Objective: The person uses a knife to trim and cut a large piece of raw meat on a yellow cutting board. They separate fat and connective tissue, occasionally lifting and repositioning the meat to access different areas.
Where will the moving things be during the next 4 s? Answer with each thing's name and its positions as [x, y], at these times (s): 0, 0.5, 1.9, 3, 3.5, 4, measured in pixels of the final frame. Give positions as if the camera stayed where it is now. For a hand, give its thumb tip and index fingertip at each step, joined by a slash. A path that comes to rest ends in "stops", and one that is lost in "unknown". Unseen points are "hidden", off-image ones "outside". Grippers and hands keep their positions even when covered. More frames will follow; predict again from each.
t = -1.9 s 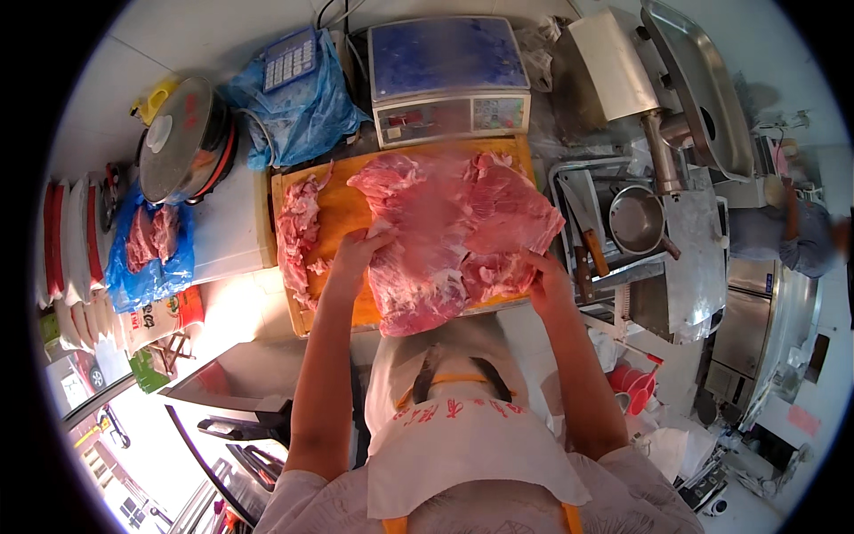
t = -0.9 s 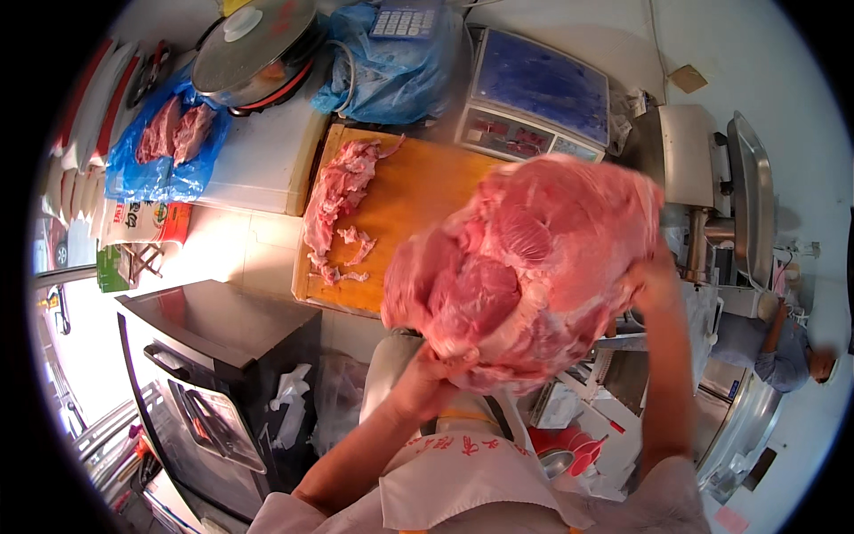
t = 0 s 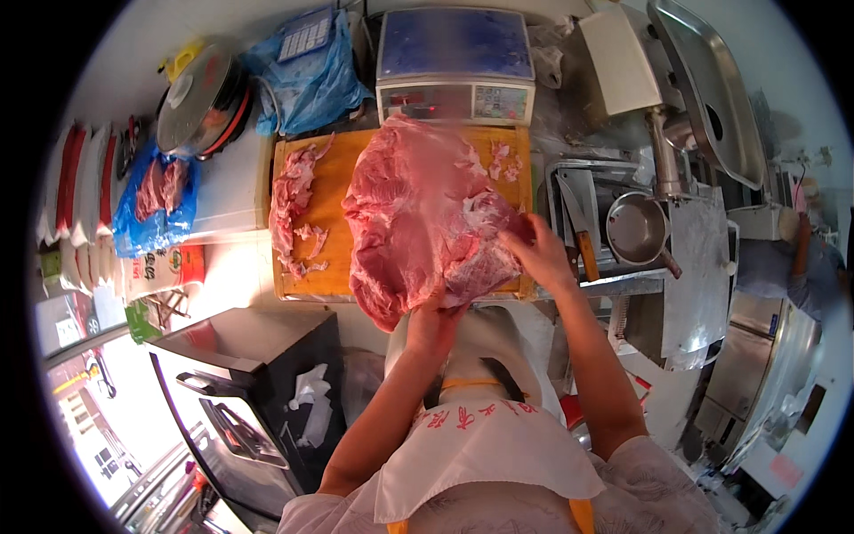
pointed knife with wooden handle: [580, 231] [580, 231] [580, 231] [580, 231] [579, 231] [585, 282]
left hand: [437, 284]/[444, 274] [450, 280]/[452, 263] [467, 247]/[479, 219] [458, 276]/[468, 255] [468, 293]/[479, 278] [462, 276]/[466, 268]
right hand: [505, 235]/[525, 212] [492, 254]/[515, 216] [505, 243]/[516, 212] [516, 270]/[514, 256] [577, 260]/[594, 248] [582, 307]/[578, 291]

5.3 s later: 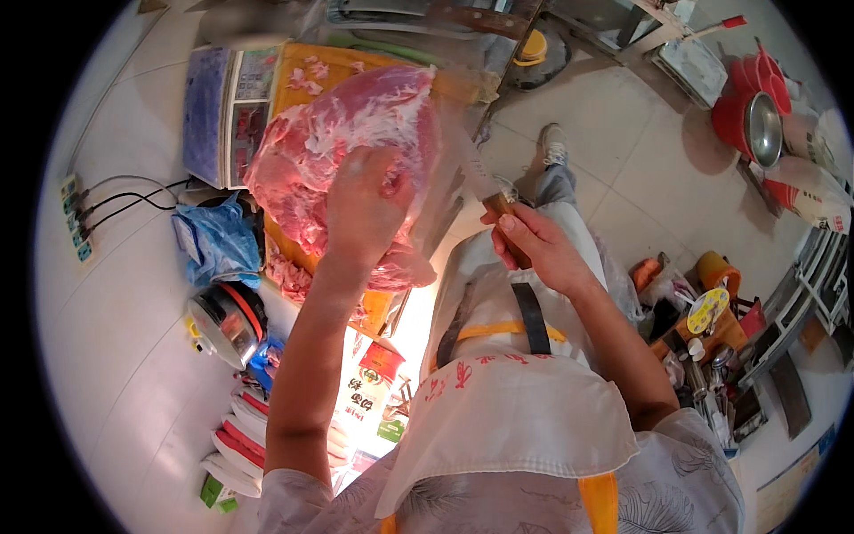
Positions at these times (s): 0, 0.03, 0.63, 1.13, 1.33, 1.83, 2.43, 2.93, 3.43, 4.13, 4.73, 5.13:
pointed knife with wooden handle: [491, 195] [493, 196] [507, 192] [514, 186] [512, 182] [493, 172] [508, 171] [507, 169] [498, 162] [480, 117] [465, 102] [498, 80]
small pink meat trimmings: [392, 180] [395, 180] [379, 158] [367, 138] [361, 131] [336, 147] hidden hidden [341, 94] [344, 96] [348, 91] [321, 85]
left hand: [400, 171]/[395, 158] [401, 170]/[399, 156] [393, 102]/[392, 88] [396, 116]/[392, 105] [380, 126]/[376, 117] [356, 144]/[352, 132] [384, 115]/[382, 103] [371, 101]/[369, 94] [359, 96]/[352, 96] [359, 99]/[359, 95] [357, 95]/[354, 97] [346, 80]/[350, 81]
right hand: [505, 216]/[485, 226] [507, 217]/[486, 226] [522, 214]/[501, 223] [529, 207]/[509, 217] [528, 204]/[507, 213] [510, 193]/[488, 202] [523, 192]/[500, 202] [521, 190]/[499, 202] [510, 181]/[511, 170] [500, 150]/[510, 117] [485, 134]/[501, 113] [511, 106]/[529, 92]

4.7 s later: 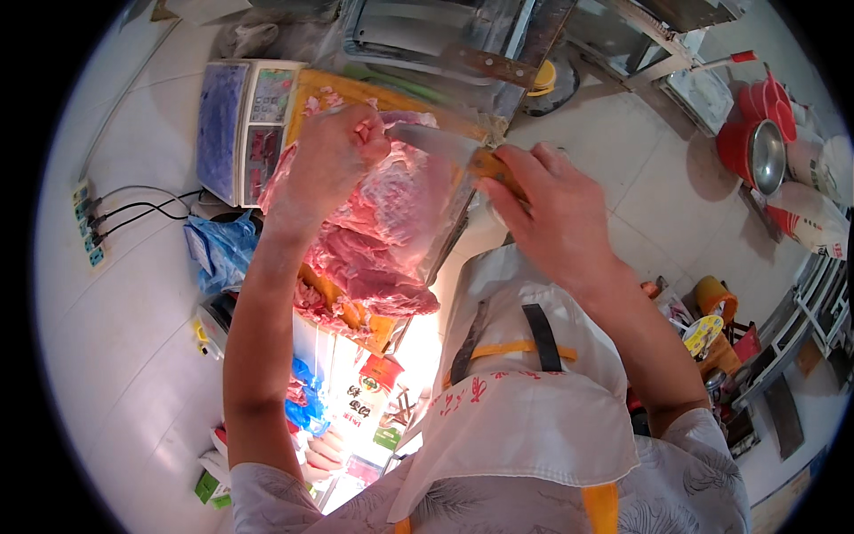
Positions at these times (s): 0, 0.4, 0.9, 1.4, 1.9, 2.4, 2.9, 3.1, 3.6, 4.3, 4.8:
pointed knife with wooden handle: [474, 156] [506, 135] [534, 149] [523, 168] [501, 182] [465, 208] [442, 212] [444, 221] [449, 221] [506, 219] [488, 200]
small pink meat trimmings: [363, 132] [337, 123] [376, 128] [389, 158] [367, 163] [356, 163] [355, 169] [353, 171] [342, 178] [368, 178] [373, 167]
left hand: [372, 137]/[369, 138] [361, 121]/[365, 120] [390, 127]/[393, 114] [390, 149]/[387, 139] [384, 165]/[383, 162] [376, 167]/[373, 163] [375, 167]/[369, 164] [371, 169]/[367, 167] [364, 178]/[359, 180] [385, 168]/[376, 161] [387, 169]/[382, 169]
right hand: [491, 189]/[507, 168] [517, 162]/[534, 146] [545, 170]/[557, 157] [535, 187]/[544, 173] [521, 193]/[510, 208] [495, 205]/[486, 244] [461, 213]/[456, 245] [461, 223]/[461, 255] [468, 225]/[471, 258] [529, 226]/[514, 246] [511, 204]/[499, 227]

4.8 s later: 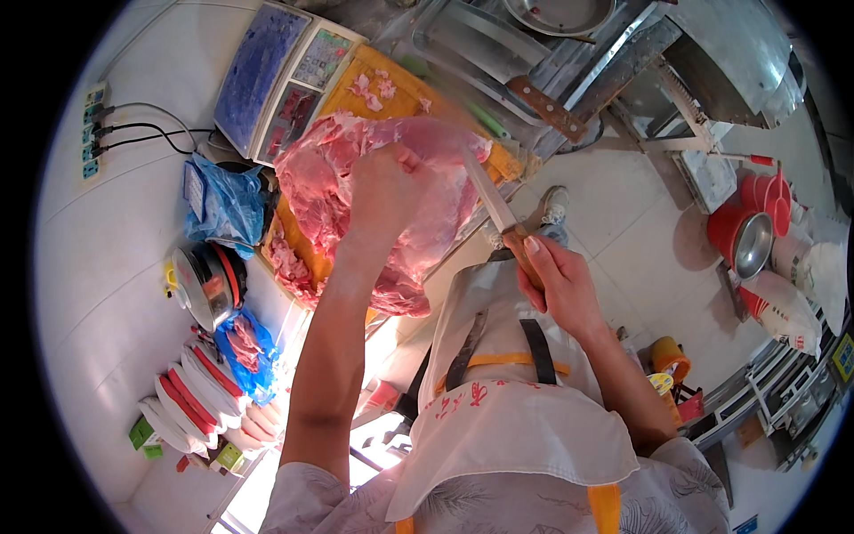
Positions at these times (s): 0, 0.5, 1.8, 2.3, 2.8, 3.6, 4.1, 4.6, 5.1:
pointed knife with wooden handle: [510, 230] [478, 209] [478, 234] [467, 224] [508, 211] [503, 210] [480, 210] [519, 179] [502, 158]
small pink meat trimmings: [406, 164] [404, 168] [377, 183] [363, 191] [366, 185] [305, 258] hidden hidden hidden
left hand: [419, 171]/[413, 168] [419, 171]/[410, 165] [394, 184]/[390, 181] [383, 187]/[379, 185] [382, 175]/[381, 168] [314, 251]/[306, 242] [344, 275]/[328, 256] [319, 275]/[301, 260] [389, 236]/[375, 220]
right hand: [531, 240]/[511, 255] [498, 215]/[483, 239] [498, 243]/[486, 256] [483, 231]/[477, 244] [527, 220]/[508, 231] [525, 217]/[506, 229] [497, 218]/[487, 226] [542, 185]/[524, 200] [520, 175]/[519, 161]

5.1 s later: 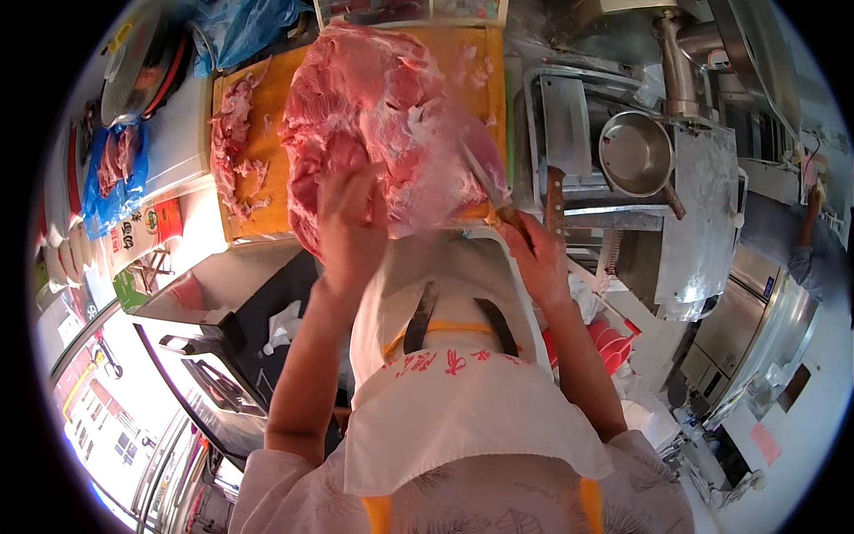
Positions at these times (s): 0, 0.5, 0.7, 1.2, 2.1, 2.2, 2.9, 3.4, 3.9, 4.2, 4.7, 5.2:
pointed knife with wooden handle: [500, 204] [510, 187] [512, 183] [519, 177] [504, 127] [505, 125] [515, 146] [495, 211] [490, 216] [491, 221] [493, 252] [497, 230]
left hand: [376, 187]/[380, 165] [466, 216]/[478, 174] [470, 199]/[471, 164] [473, 171]/[467, 163] [448, 214]/[459, 183] [450, 204]/[454, 177] [451, 179]/[436, 173] [447, 180]/[436, 175] [438, 181]/[429, 175] [435, 183]/[428, 180] [418, 183]/[414, 178] [431, 181]/[424, 167]
right hand: [505, 228]/[507, 216] [520, 210]/[523, 202] [522, 202]/[525, 195] [523, 197]/[530, 197] [488, 165]/[511, 152] [492, 163]/[512, 153] [498, 182]/[525, 175] [499, 230]/[508, 231] [493, 237]/[502, 233] [492, 239]/[500, 234] [498, 266]/[499, 260] [500, 246]/[502, 249]

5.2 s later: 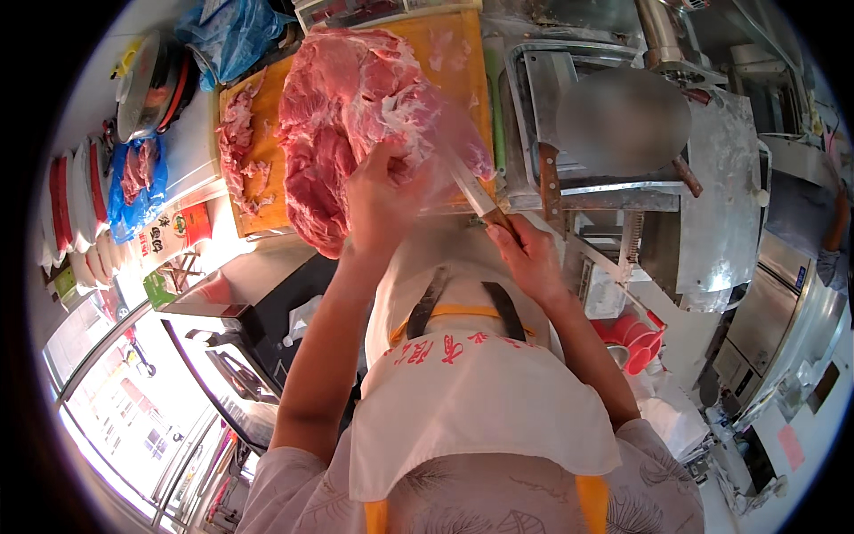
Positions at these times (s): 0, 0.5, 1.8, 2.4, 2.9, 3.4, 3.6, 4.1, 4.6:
pointed knife with wooden handle: [490, 214] [469, 211] [431, 246] [432, 254] [436, 257] [457, 243] [463, 241] [479, 237] [484, 229]
small strip of white fat: hidden [405, 154] [377, 155] [364, 153] [350, 132] [251, 114] [266, 119] [262, 124] hidden
left hand: [416, 167]/[408, 153] [394, 163]/[394, 161] [366, 152]/[365, 153] [351, 149]/[351, 152] [334, 125]/[337, 131] [246, 118]/[247, 115] [266, 120]/[263, 120] [256, 127]/[253, 124] [265, 112]/[264, 102]
right hand: [492, 230]/[497, 233] [471, 226]/[481, 233] [431, 259]/[438, 266] [434, 268]/[439, 270] [438, 270]/[442, 272] [458, 260]/[457, 260] [463, 257]/[460, 260] [479, 253]/[475, 255] [480, 246]/[480, 248]

